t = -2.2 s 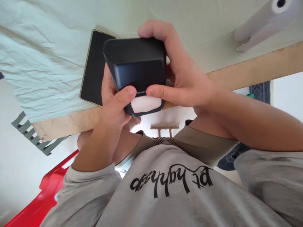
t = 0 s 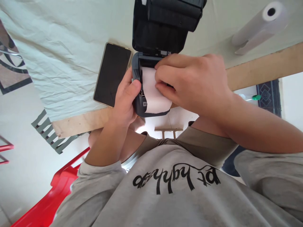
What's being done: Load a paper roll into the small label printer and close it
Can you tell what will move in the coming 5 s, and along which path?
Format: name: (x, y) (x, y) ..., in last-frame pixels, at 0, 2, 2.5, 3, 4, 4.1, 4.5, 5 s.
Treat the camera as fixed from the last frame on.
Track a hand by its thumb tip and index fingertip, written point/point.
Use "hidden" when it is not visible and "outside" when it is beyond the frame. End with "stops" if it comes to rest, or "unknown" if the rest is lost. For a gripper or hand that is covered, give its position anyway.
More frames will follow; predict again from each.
black label printer: (152, 79) (151, 77) (149, 79) (147, 82) (149, 78) (147, 78) (149, 79) (151, 80)
thin paper roll with wide black core: (155, 85) (195, 44) stops
thick paper roll with narrow core: (256, 26) (258, 24) hidden hidden (149, 81) (147, 84) (152, 87) (153, 88)
left hand: (134, 79)/(149, 73) (131, 70)/(146, 69) unknown
right hand: (158, 80)/(161, 80) (240, 38)/outside unknown

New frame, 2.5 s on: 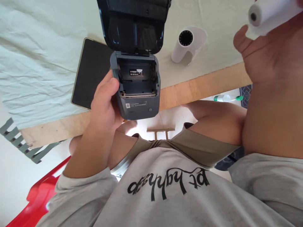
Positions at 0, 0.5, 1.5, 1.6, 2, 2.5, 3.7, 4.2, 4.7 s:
thick paper roll with narrow core: hidden hidden (131, 85) (129, 90) (135, 92) (138, 94) (138, 112) (136, 112) (139, 112)

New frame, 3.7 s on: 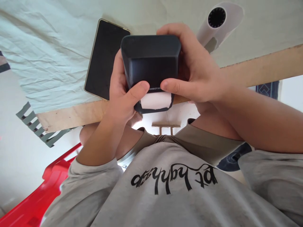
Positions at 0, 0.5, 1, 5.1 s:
thick paper roll with narrow core: (156, 100) (153, 102) (157, 102) outside
left hand: (145, 92)/(138, 53) (140, 92)/(134, 48) (124, 68)/(137, 63) (136, 66)/(149, 43)
right hand: (164, 94)/(154, 41) (158, 90)/(156, 34) (165, 87)/(168, 29) (197, 41)/(198, 12)

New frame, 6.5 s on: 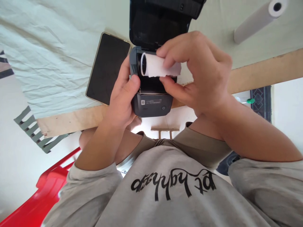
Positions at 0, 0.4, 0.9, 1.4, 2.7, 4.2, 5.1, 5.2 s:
thin paper roll with wide black core: (159, 65) (152, 75) (154, 86) (156, 97) (155, 103) hidden hidden (159, 82)
left hand: (136, 68)/(149, 57) (135, 72)/(144, 54) (147, 97)/(139, 56) (150, 106)/(132, 49) (143, 84)/(142, 64) unknown
right hand: (171, 74)/(163, 71) (158, 80)/(158, 83) (160, 105)/(160, 102) (213, 59)/(210, 12) (162, 94)/(161, 51) (167, 97)/(161, 47) (172, 71)/(169, 68) (167, 77)/(165, 69)

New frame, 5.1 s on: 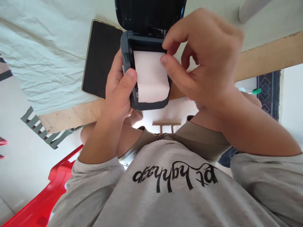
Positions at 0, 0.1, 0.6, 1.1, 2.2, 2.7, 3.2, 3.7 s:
black label printer: (150, 68) (150, 68) (159, 75) (148, 66) stops
thin paper roll with wide black core: hidden (154, 71) (160, 81) (253, 30) (196, 36) stops
thick paper roll with narrow core: (252, 9) (252, 9) (252, 9) (252, 9) (252, 9) (265, 5) (280, 1) (187, 53)
right hand: (166, 56)/(163, 53) (162, 64)/(160, 56) (172, 84)/(164, 70) (207, 39)/(207, 23) unknown

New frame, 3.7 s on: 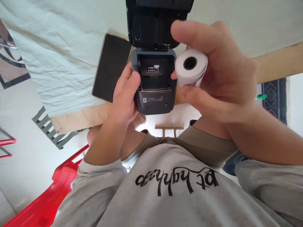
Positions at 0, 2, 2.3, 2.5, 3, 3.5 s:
thick paper roll with narrow core: (191, 68) (158, 86) (158, 87) (159, 97) (159, 102) (157, 102)
left hand: (135, 69)/(149, 62) (154, 108)/(138, 51) (157, 106)/(139, 53) (156, 102)/(137, 55) (147, 89)/(142, 62) (149, 89)/(143, 61)

